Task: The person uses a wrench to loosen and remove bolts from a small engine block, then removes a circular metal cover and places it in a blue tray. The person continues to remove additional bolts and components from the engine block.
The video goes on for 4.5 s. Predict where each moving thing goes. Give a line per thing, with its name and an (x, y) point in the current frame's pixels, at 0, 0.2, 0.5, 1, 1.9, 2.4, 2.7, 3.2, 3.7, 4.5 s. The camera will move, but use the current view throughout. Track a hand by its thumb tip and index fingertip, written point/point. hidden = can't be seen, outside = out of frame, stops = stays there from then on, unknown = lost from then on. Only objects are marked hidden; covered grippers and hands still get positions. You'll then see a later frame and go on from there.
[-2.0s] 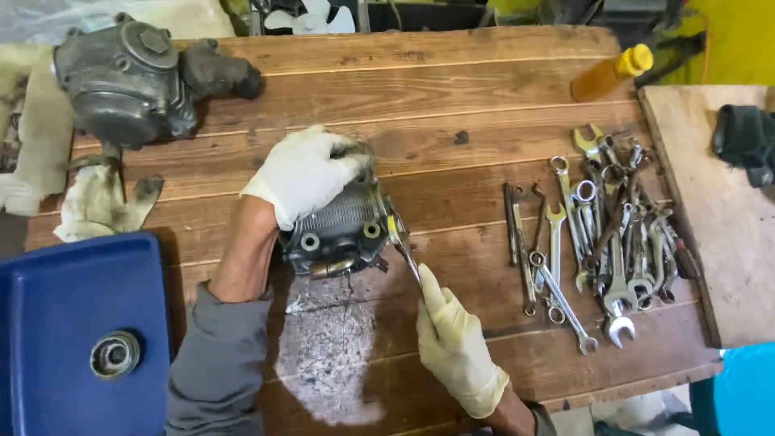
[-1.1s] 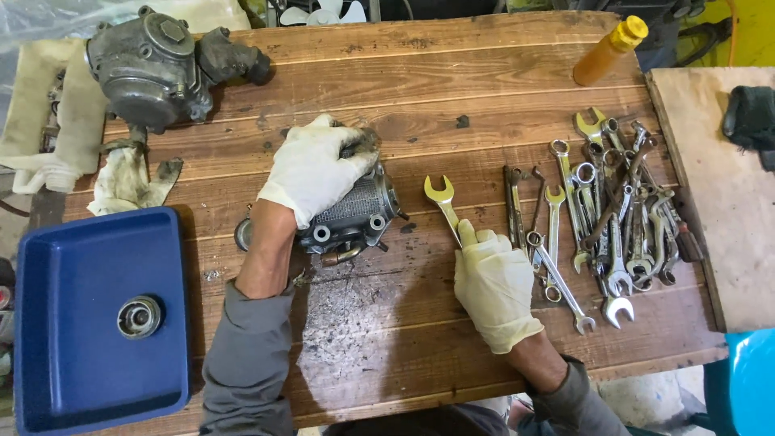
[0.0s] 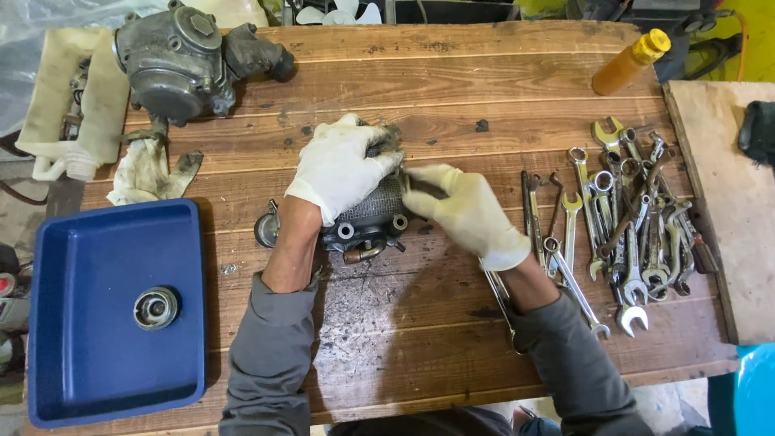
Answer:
finned metal engine cylinder head: (360, 203) (361, 204) (364, 202) (365, 202) (364, 202) (364, 203) (364, 203) (348, 230) (348, 230) (371, 228)
large silver combination wrench: (495, 285) (495, 285) (495, 285) (495, 285) (495, 285) (495, 285) (495, 285) (495, 285) (495, 285) (488, 269)
round metal cover: (406, 190) (408, 191) (408, 189) (408, 187) (407, 186) (409, 188) (435, 191) (377, 203) (104, 272) (112, 287)
left hand: (394, 156)/(390, 146) (394, 156)/(390, 148) (395, 157)/(389, 148) (395, 158)/(390, 151) (395, 158)/(390, 149) (395, 158)/(388, 151) (395, 159)/(390, 149) (413, 240)/(377, 129) (142, 275)/(116, 264) (384, 211)/(315, 141)
right hand: (396, 199)/(404, 174) (411, 186)/(410, 169) (404, 202)/(405, 165) (400, 197)/(406, 177) (408, 191)/(414, 159) (399, 187)/(404, 177) (420, 220)/(421, 165) (402, 235)/(380, 172) (468, 261)/(483, 217) (473, 262)/(490, 227)

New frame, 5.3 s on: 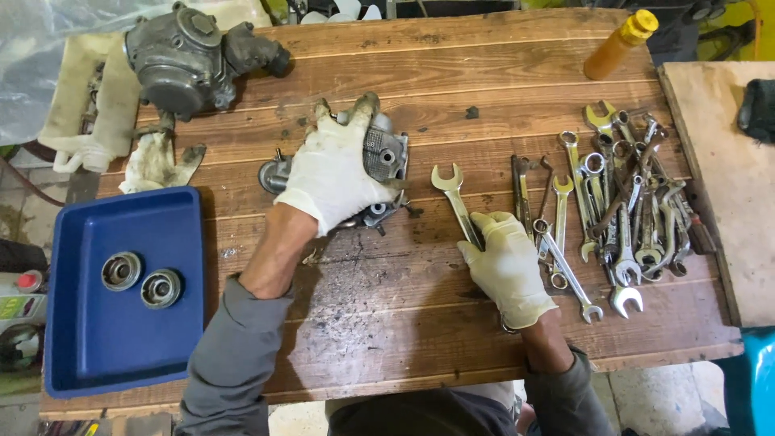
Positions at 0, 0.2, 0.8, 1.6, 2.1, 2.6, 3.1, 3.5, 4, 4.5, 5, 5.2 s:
finned metal engine cylinder head: (355, 170) (362, 160) (376, 145) (414, 131) (396, 142) (391, 132) (447, 125) (435, 136) (410, 133) (387, 144) (421, 139) (392, 142)
left hand: (401, 193)/(372, 101) (401, 194)/(387, 104) (392, 202)/(385, 100) (364, 198)/(410, 115) (321, 182)/(402, 158) (333, 236)/(387, 147) (405, 170)/(396, 105) (408, 170)/(398, 110) (403, 192)/(383, 113) (356, 212)/(403, 117) (333, 153)/(317, 80) (334, 147)/(291, 100)
right hand: (461, 248)/(474, 219) (461, 249)/(472, 221) (458, 257)/(473, 221) (572, 242)/(580, 232) (607, 221)/(618, 208) (662, 202)/(664, 185) (606, 231)/(630, 217) (583, 235)/(597, 220) (569, 267)/(578, 247) (568, 271)/(582, 259) (401, 140)/(408, 118) (375, 139)/(397, 118)

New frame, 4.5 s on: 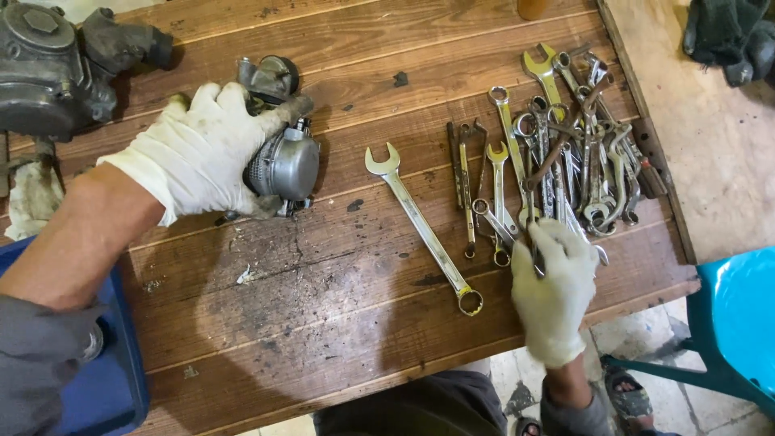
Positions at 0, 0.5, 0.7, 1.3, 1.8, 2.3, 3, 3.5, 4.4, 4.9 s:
finned metal engine cylinder head: (254, 155) (254, 150) (249, 150) (312, 193) (305, 195) (300, 198) (299, 194) (287, 192) (280, 190) (280, 184)
L-shaped hex key: hidden hidden hidden hidden hidden (546, 214) (483, 208) (405, 244) (360, 229) (354, 232)
left hand: (275, 220)/(308, 100) (224, 160)/(171, 75) (232, 149)/(157, 102) (288, 189)/(244, 125) (279, 193)/(242, 133) (349, 258)/(287, 174) (352, 221)/(331, 147) (340, 259)/(305, 148) (344, 235)/(289, 144) (346, 242)/(291, 144)
right hand: (519, 242)/(532, 227) (293, 136)/(310, 101) (263, 138)/(302, 102) (354, 212)/(371, 172) (536, 227)/(542, 226) (576, 256)/(567, 259) (478, 234)/(454, 197) (405, 247)/(389, 222) (359, 226)/(354, 195) (354, 219)/(347, 192)

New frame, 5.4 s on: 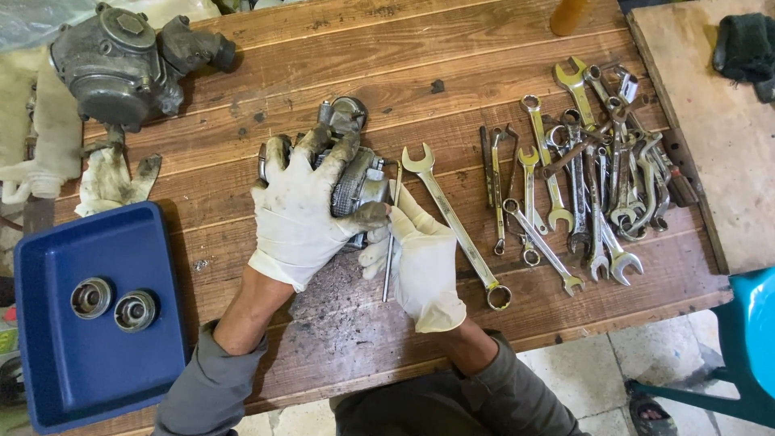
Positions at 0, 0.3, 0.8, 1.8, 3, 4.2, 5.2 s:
finned metal engine cylinder head: (333, 177) (335, 177) (329, 176) (274, 171) (266, 163) (265, 164) (271, 165)
L-shaped hex key: (392, 228) (399, 212) (391, 203) (329, 138) (329, 131) (326, 135) (321, 136)
left hand: (389, 218)/(349, 139) (387, 211)/(350, 139) (376, 222)/(335, 138) (311, 187)/(273, 106) (293, 172)/(265, 93) (291, 171)/(264, 96) (299, 177)/(270, 98)
right hand: (388, 207)/(383, 181) (397, 215)/(393, 189) (386, 205)/(387, 177) (325, 179)/(326, 148) (332, 144)/(326, 106) (344, 157)/(325, 111) (327, 170)/(324, 114)

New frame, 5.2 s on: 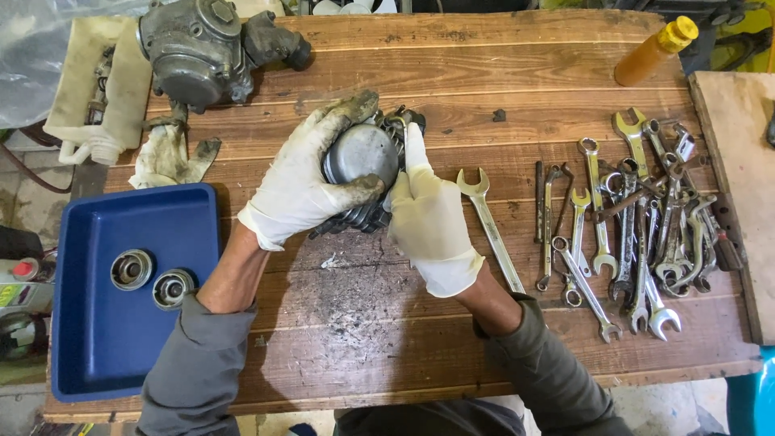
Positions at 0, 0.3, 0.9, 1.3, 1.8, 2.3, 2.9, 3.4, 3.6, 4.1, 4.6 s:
L-shaped hex key: (404, 148) (403, 148) (404, 144) (437, 126) (427, 88) (381, 86) (405, 132) (421, 164) (440, 138) (423, 101) (446, 126)
left hand: (385, 185)/(372, 106) (386, 182)/(373, 104) (374, 174)/(362, 101) (372, 172)/(358, 98) (367, 176)/(358, 99) (376, 192)/(365, 117) (374, 196)/(368, 123) (377, 184)/(362, 105) (377, 184)/(364, 105) (376, 191)/(366, 108) (378, 193)/(372, 113)
right hand: (402, 181)/(412, 128) (399, 181)/(411, 130) (406, 168)/(399, 114) (420, 120)/(415, 112) (446, 64)/(439, 84) (359, 54)/(369, 26) (338, 199)/(325, 205) (428, 216)/(436, 158) (447, 165)/(463, 173) (446, 90)/(454, 108) (463, 172)/(463, 177)

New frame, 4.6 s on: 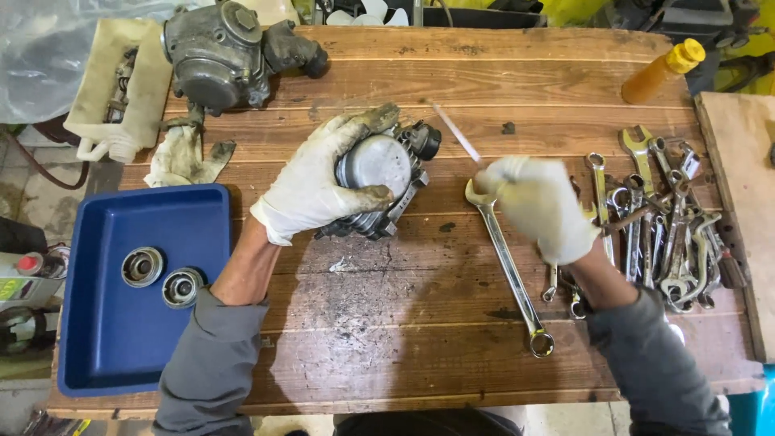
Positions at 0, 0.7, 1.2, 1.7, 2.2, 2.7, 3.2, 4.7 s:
L-shaped hex key: (460, 137) (445, 173) (428, 178) (451, 158) (449, 100) (453, 99) (410, 70) (438, 175)
left hand: (395, 200)/(392, 121) (392, 195)/(389, 117) (392, 193)/(387, 113) (386, 191)/(383, 113) (382, 197)/(383, 118) (376, 195)/(385, 111) (372, 191)/(378, 107) (396, 216)/(393, 127)
right hand: (476, 181)/(475, 187) (453, 216)/(451, 219) (429, 230)/(428, 231) (466, 181)/(473, 184) (508, 88)/(495, 85) (485, 77)/(490, 71) (429, 2)/(418, 12) (446, 250)/(458, 205)

